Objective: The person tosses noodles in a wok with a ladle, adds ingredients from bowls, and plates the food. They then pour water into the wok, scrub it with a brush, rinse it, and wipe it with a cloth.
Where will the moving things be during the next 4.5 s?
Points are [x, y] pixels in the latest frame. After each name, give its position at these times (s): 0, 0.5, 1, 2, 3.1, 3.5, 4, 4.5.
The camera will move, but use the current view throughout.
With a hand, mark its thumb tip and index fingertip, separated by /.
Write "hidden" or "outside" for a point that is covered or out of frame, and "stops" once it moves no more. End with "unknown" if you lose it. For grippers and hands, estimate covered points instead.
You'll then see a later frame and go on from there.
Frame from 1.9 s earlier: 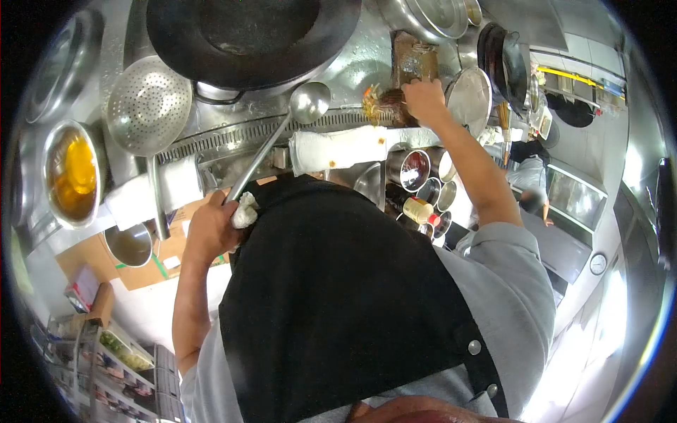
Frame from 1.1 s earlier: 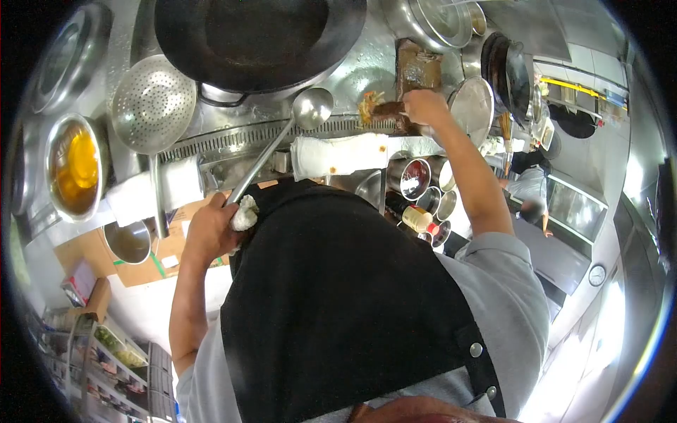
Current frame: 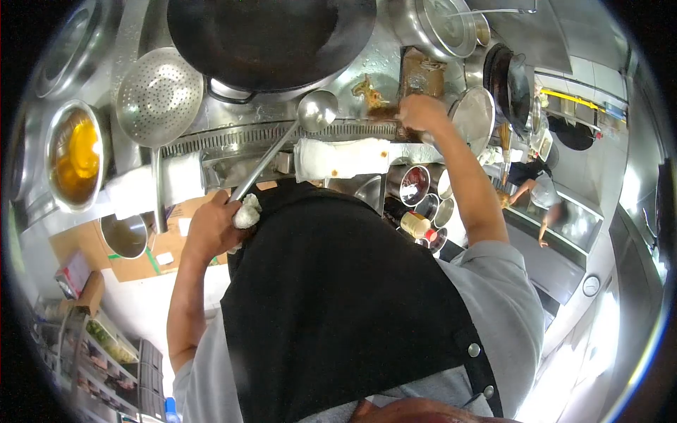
long-handled steel ladle: [284, 141] [282, 142] [283, 142] [282, 143] [306, 150] [329, 155] [399, 196] [376, 166]
crumpled white cloth: [248, 213] [249, 215] [249, 215] [249, 218] [265, 223] [280, 222] [315, 223] [372, 125]
bamboo wok brush: [398, 114] [402, 106] [402, 103] [401, 114] [390, 109] [380, 116] [386, 157] [377, 191]
left hand: [246, 230]/[238, 213] [244, 234]/[240, 215] [247, 232]/[240, 214] [246, 237]/[240, 217] [281, 229]/[262, 219] [297, 228]/[271, 213] [284, 200]/[379, 147] [388, 140]/[388, 87]
right hand: [405, 116]/[409, 115] [414, 112]/[413, 104] [415, 108]/[414, 101] [409, 117]/[412, 114] [402, 117]/[400, 111] [393, 122]/[394, 117] [389, 167]/[376, 158] [366, 209]/[369, 190]

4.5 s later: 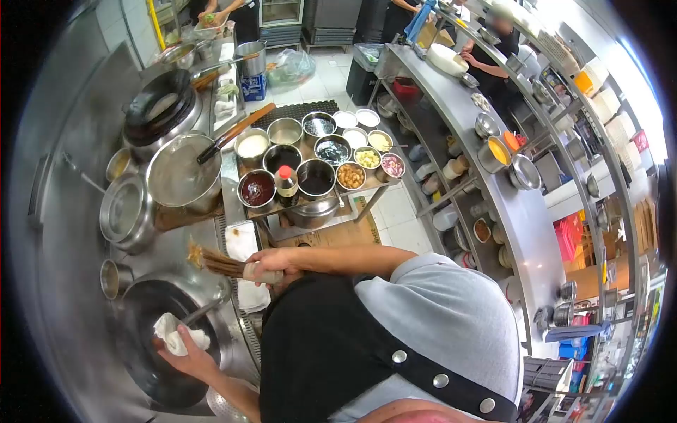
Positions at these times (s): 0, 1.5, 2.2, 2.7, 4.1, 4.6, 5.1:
long-handled steel ladle: [201, 312] [154, 291] [158, 290] [158, 288] [175, 314] [177, 318] [186, 325]
crumpled white cloth: [177, 334] [146, 301] [148, 295] [142, 294] [154, 309] [155, 319] [158, 320]
bamboo wok brush: [239, 269] [193, 229] [195, 245] [181, 249] [197, 268] [194, 287] [209, 289]
clump of food scraps: [195, 255] [195, 255] [195, 255] [195, 255] [206, 293] [209, 295] [212, 301]
left hand: [177, 327]/[158, 330] [151, 295]/[138, 298] [155, 300]/[139, 298] [150, 297]/[134, 297] [162, 312]/[145, 313] [166, 323]/[148, 326] [170, 324]/[152, 328]
right hand: [252, 278]/[244, 270] [195, 231]/[197, 227] [196, 245]/[204, 244] [188, 247]/[190, 244] [198, 267]/[200, 261] [194, 282]/[194, 276] [208, 287]/[213, 278]

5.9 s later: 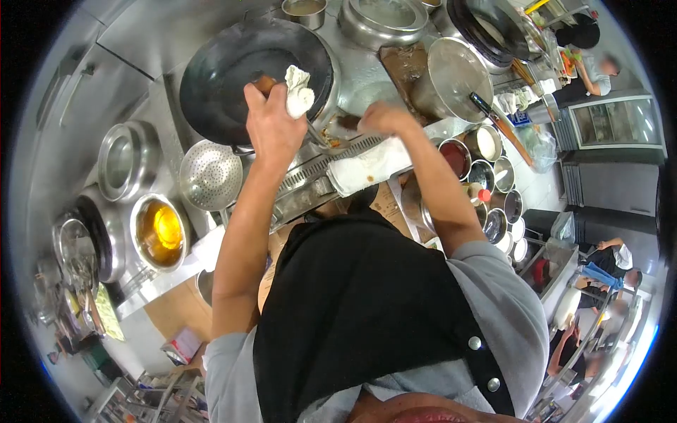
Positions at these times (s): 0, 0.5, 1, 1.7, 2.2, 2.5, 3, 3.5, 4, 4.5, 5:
long-handled steel ladle: [310, 128] [305, 126] [282, 137] [265, 147] [250, 157] [245, 161] [230, 175] [230, 174] [219, 185] [207, 204] [197, 248]
crumpled white cloth: [298, 92] [293, 91] [264, 103] [248, 119] [229, 129] [225, 135] [206, 164] [211, 160] [197, 172] [166, 211] [150, 319]
bamboo wok brush: [358, 124] [343, 135] [340, 132] [327, 143] [319, 144] [319, 146] [359, 126] [341, 144] [294, 170] [307, 159] [269, 183]
clump of food scraps: [332, 141] [321, 136] [300, 149] [282, 163] [265, 172] [259, 176] [241, 187] [238, 188] [227, 196] [225, 197] [220, 198]
left hand: [298, 105]/[285, 86] [291, 106]/[277, 87] [267, 116]/[253, 99] [250, 131]/[234, 114] [234, 140]/[219, 123] [230, 145]/[217, 131] [213, 169]/[199, 157] [216, 166]/[203, 152] [204, 178]/[187, 165] [181, 205]/[168, 205] [149, 310]/[143, 307]
right hand: [366, 125]/[374, 126] [360, 130]/[358, 122] [348, 134]/[351, 129] [337, 143]/[341, 141] [327, 144]/[332, 137] [326, 146]/[329, 142] [368, 132]/[376, 132] [340, 144]/[348, 148] [302, 164]/[314, 163] [316, 159]/[325, 151] [279, 179]/[281, 175]

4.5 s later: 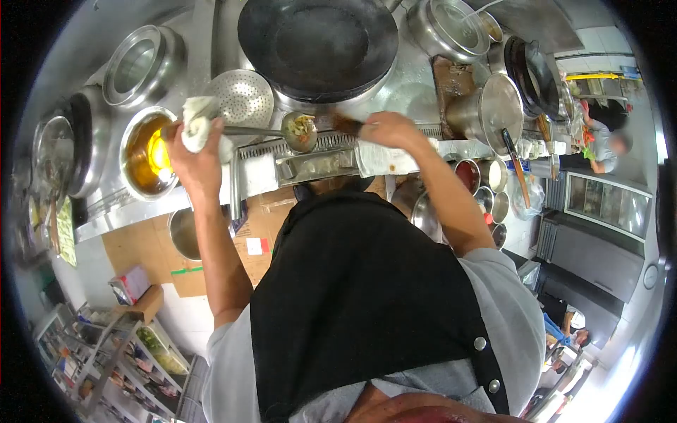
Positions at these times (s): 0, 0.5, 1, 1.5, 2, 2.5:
long-handled steel ladle: [251, 131] [208, 179] [207, 187] [306, 134] [433, 100] [432, 137]
crumpled white cloth: [197, 123] [125, 251] [133, 278] [183, 182] [392, 92] [385, 198]
bamboo wok brush: [357, 127] [304, 136] [440, 122] [424, 123] [417, 123] [417, 123]
clump of food scraps: [301, 128] [267, 130] [257, 132] [379, 110] [469, 97] [449, 106]
left hand: [220, 121]/[200, 117] [128, 239]/[119, 234] [134, 267]/[124, 261] [183, 169]/[173, 159] [407, 88]/[391, 84] [392, 209]/[388, 176]
right hand: [366, 130]/[372, 127] [318, 136]/[318, 133] [447, 117]/[448, 118] [423, 138]/[425, 128] [407, 89]/[382, 92] [419, 150]/[416, 153]

